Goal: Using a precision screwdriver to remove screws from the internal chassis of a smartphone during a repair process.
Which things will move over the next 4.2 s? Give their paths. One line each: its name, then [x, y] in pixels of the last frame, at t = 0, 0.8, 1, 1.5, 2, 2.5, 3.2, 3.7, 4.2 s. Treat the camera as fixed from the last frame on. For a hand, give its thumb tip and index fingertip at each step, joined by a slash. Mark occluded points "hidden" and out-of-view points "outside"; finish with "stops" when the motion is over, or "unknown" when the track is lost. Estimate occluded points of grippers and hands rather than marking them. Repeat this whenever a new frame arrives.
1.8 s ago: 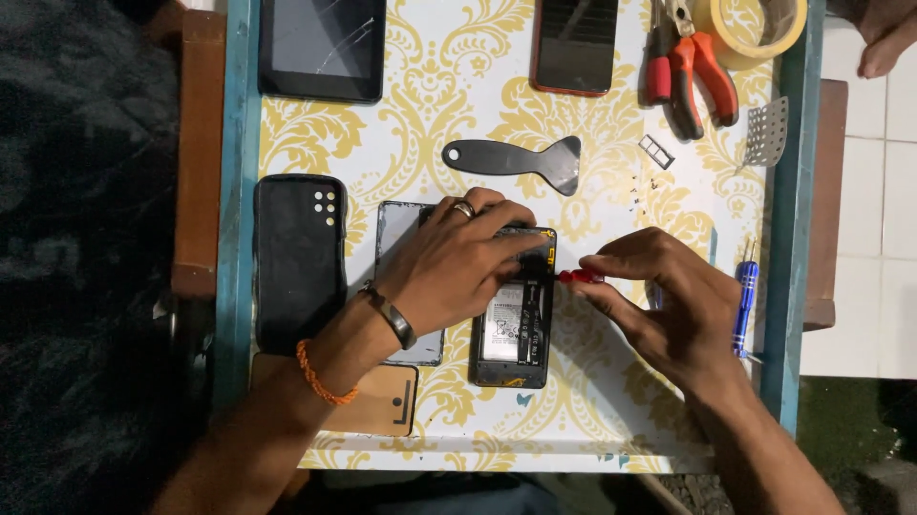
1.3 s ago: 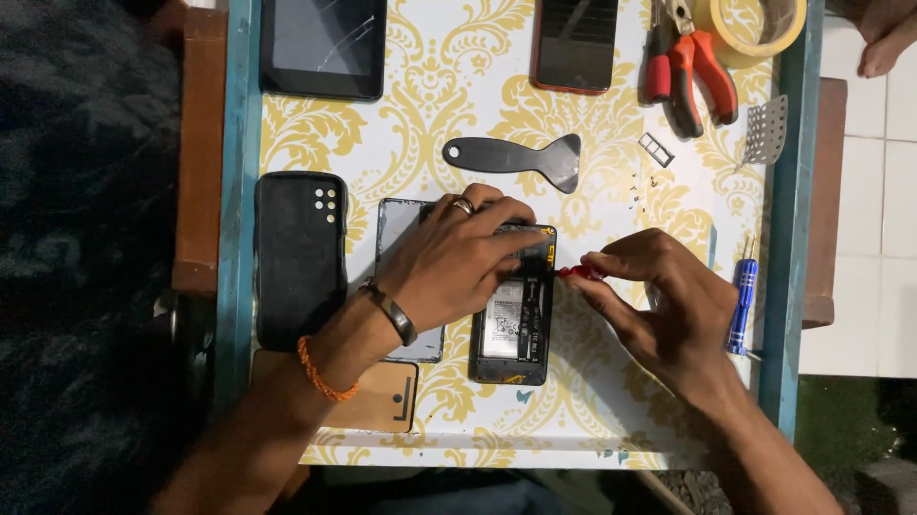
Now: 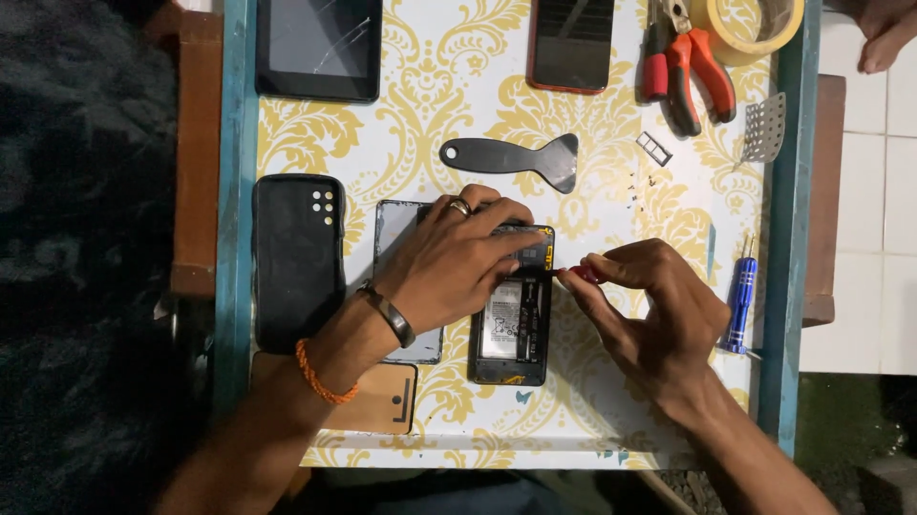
red-handled precision screwdriver: [579, 272] [580, 275] [584, 265] [817, 172] [746, 172] [714, 190] [673, 230] [647, 248] [647, 249]
left hand: [506, 263]/[538, 244] [508, 264]/[539, 243] [506, 263]/[544, 242] [509, 264]/[541, 239] [485, 232]/[533, 236] [487, 227]/[540, 224] [555, 264]/[555, 247] [569, 272]/[563, 272] [568, 270]/[561, 273]
right hand: [565, 278]/[602, 272] [559, 281]/[600, 272] [589, 262]/[626, 249] outside [820, 146]/[814, 145] [773, 158]/[771, 157] [747, 195]/[742, 187] [709, 215]/[708, 204] [713, 219]/[714, 207]

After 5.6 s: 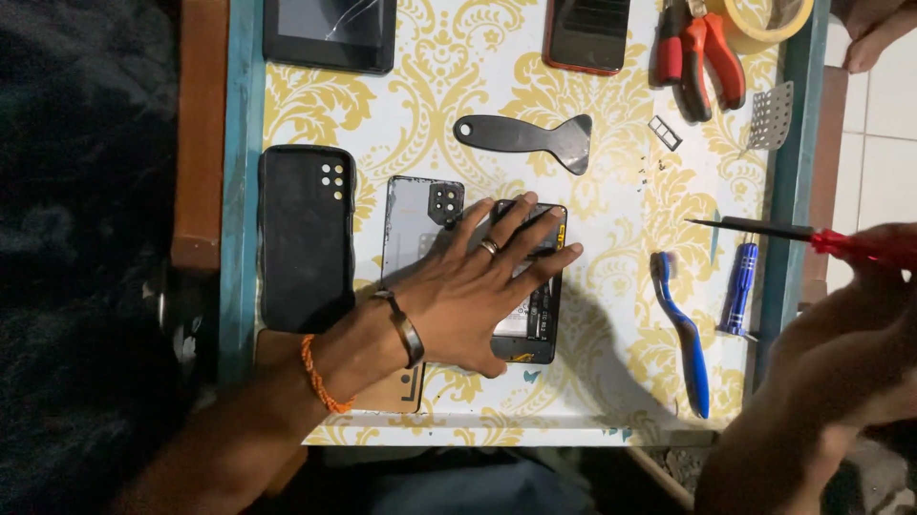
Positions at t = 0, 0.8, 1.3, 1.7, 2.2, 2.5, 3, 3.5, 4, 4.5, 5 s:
red-handled precision screwdriver: [820, 240] [619, 322] [643, 264] [640, 236] [652, 256] [651, 259] [628, 264] [603, 277] [599, 281] [589, 287] [584, 289]
opened smartphone with exposed battery: [524, 282] [524, 236] [520, 222] [520, 222] [525, 220] [525, 220] [525, 220] [520, 220] [518, 220] [517, 220] [519, 210]
black plastic scraper: [527, 137] [527, 137] [527, 137] [527, 137] [533, 122] [514, 96] [513, 92] [506, 96] stops
left hand: [498, 370]/[577, 249] [510, 324]/[555, 217] [510, 315]/[548, 206] [506, 310]/[548, 207] [502, 172]/[504, 104] [476, 146]/[481, 79] [506, 160]/[516, 121] [507, 181]/[525, 150] [503, 177]/[521, 153] [505, 184]/[523, 165] [578, 277]/[575, 274]
right hand: [889, 251]/[896, 251] [651, 332]/[668, 313] [704, 258]/[716, 240] [687, 213]/[702, 202] [704, 247]/[716, 227] [689, 252]/[704, 231] [654, 261]/[671, 243] [620, 284]/[642, 264] [615, 290]/[635, 272] [591, 305]/[622, 285] [572, 311]/[614, 275]

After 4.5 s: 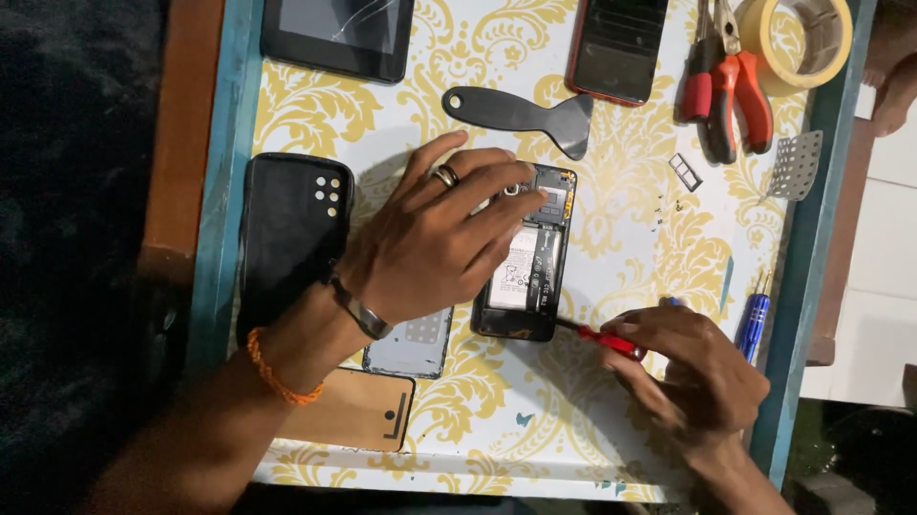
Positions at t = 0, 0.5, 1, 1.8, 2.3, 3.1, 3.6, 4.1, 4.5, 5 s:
red-handled precision screwdriver: [599, 336] [594, 339] [599, 335] [589, 338] [591, 344] [590, 343] [584, 339] [587, 343] [584, 347] [575, 343]
left hand: [518, 218]/[540, 200] [588, 326]/[585, 322] [590, 340]/[591, 325] [514, 308]/[547, 290] [514, 307]/[545, 291] [510, 305]/[542, 290] stops
right hand: [599, 356]/[636, 338] [578, 361]/[628, 328] [602, 354]/[640, 330] [606, 370]/[613, 339] [579, 361]/[646, 319] [590, 359]/[704, 345] [606, 360]/[611, 347] [587, 374]/[630, 350] [589, 379]/[614, 346] [587, 382]/[605, 360]

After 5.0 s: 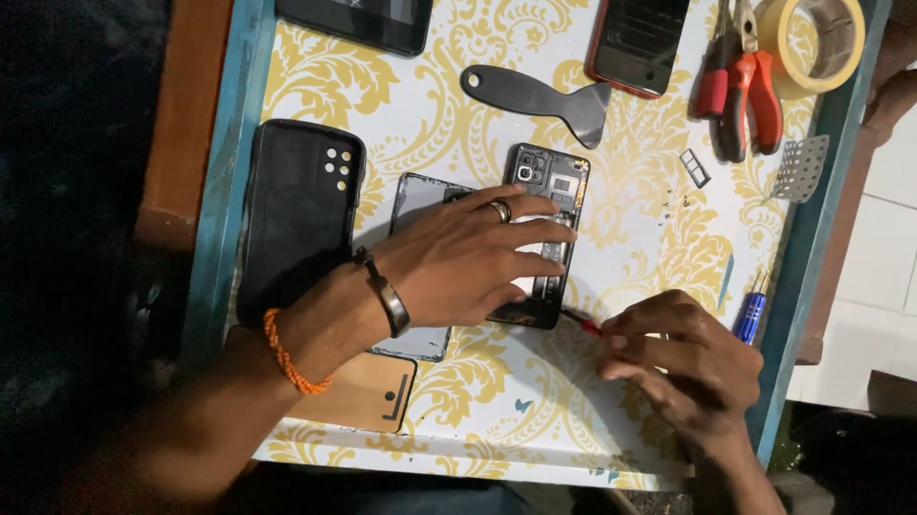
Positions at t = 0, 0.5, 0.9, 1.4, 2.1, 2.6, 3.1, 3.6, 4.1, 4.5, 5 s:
red-handled precision screwdriver: [593, 329] [605, 329] [601, 324] [608, 324] [599, 333] [601, 330] [605, 329] [603, 328] [602, 329] [640, 317] [770, 236]
right hand: [603, 368]/[623, 347] [598, 356]/[645, 330] [641, 353]/[629, 321] [615, 342]/[654, 330] [623, 367]/[637, 337] [619, 358]/[635, 322] [604, 356]/[633, 325] [605, 343]/[642, 328] [593, 328]/[636, 336] [664, 317]/[696, 313] [830, 232]/[836, 232]

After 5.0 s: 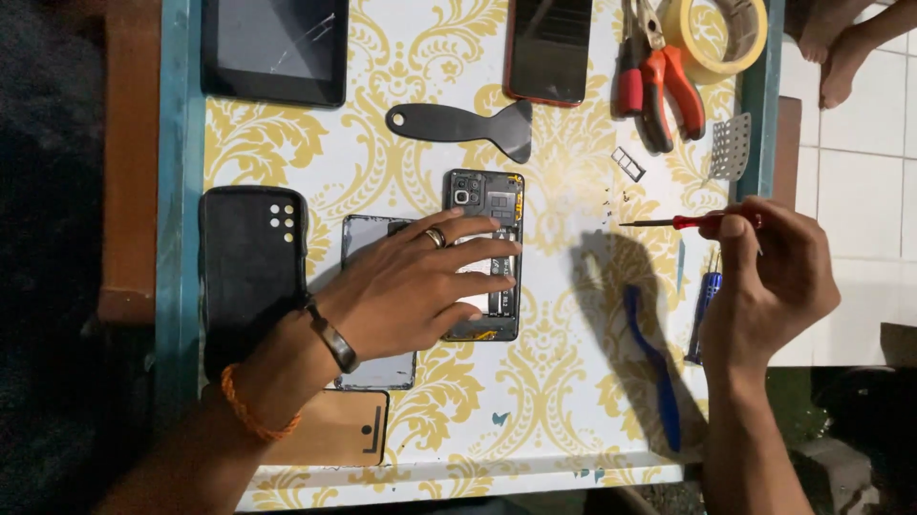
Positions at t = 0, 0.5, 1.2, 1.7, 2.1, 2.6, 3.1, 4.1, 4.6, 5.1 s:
red-handled precision screwdriver: [688, 222] [668, 221] [612, 278] [612, 283] [614, 282] [637, 285] [654, 311] [654, 312] [653, 312] [638, 312]
left hand: [480, 310]/[508, 292] [480, 309]/[508, 290] [532, 298]/[531, 288] [532, 295]/[525, 298] [530, 293]/[531, 293] [542, 303]/[537, 291] [546, 306]/[549, 293] [549, 305]/[548, 293] [548, 301]/[547, 291] [537, 288]/[537, 282]
right hand: [737, 211]/[745, 209] [705, 213]/[717, 210] [674, 263]/[674, 245] [673, 271]/[674, 250] [677, 271]/[680, 250] [709, 284]/[713, 267] [736, 334]/[743, 310] [739, 333]/[741, 311] [736, 341]/[743, 317] [713, 341]/[734, 328]

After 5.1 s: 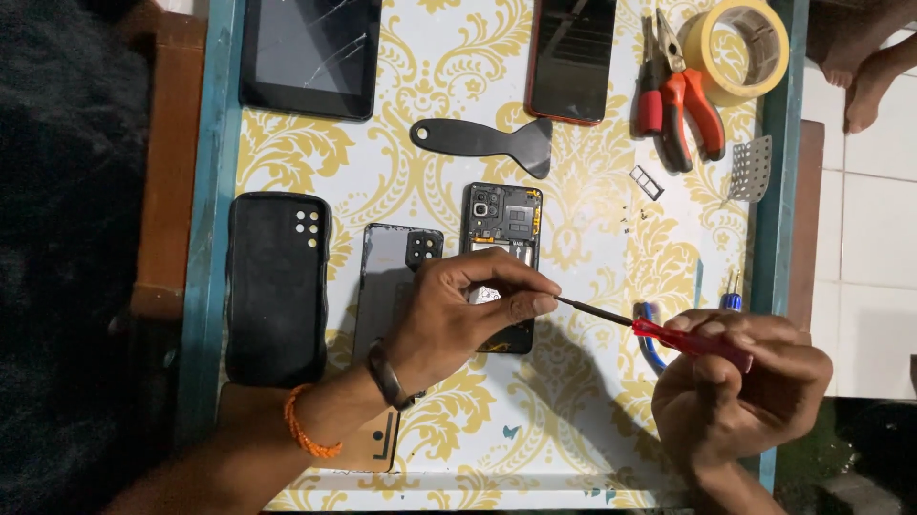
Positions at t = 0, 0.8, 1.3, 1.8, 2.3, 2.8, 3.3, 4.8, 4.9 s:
red-handled precision screwdriver: [652, 330] [656, 330] [546, 335] [525, 334] [514, 340] [502, 351] [465, 344] [475, 350] [480, 348]
left hand: [551, 302]/[551, 296] [539, 287]/[551, 263] [460, 238]/[485, 234] [454, 237]/[478, 238] [454, 238]/[477, 240] [453, 239]/[476, 239] [427, 323]/[474, 310] [472, 356]/[479, 334] [469, 347]/[472, 334]
right hand: [729, 363]/[750, 350] [737, 358]/[755, 345] [568, 342]/[582, 322] [540, 347]/[560, 324] [530, 355]/[546, 335] [513, 373]/[526, 349] [454, 363]/[475, 335] [472, 372]/[489, 337] [471, 371]/[494, 335]

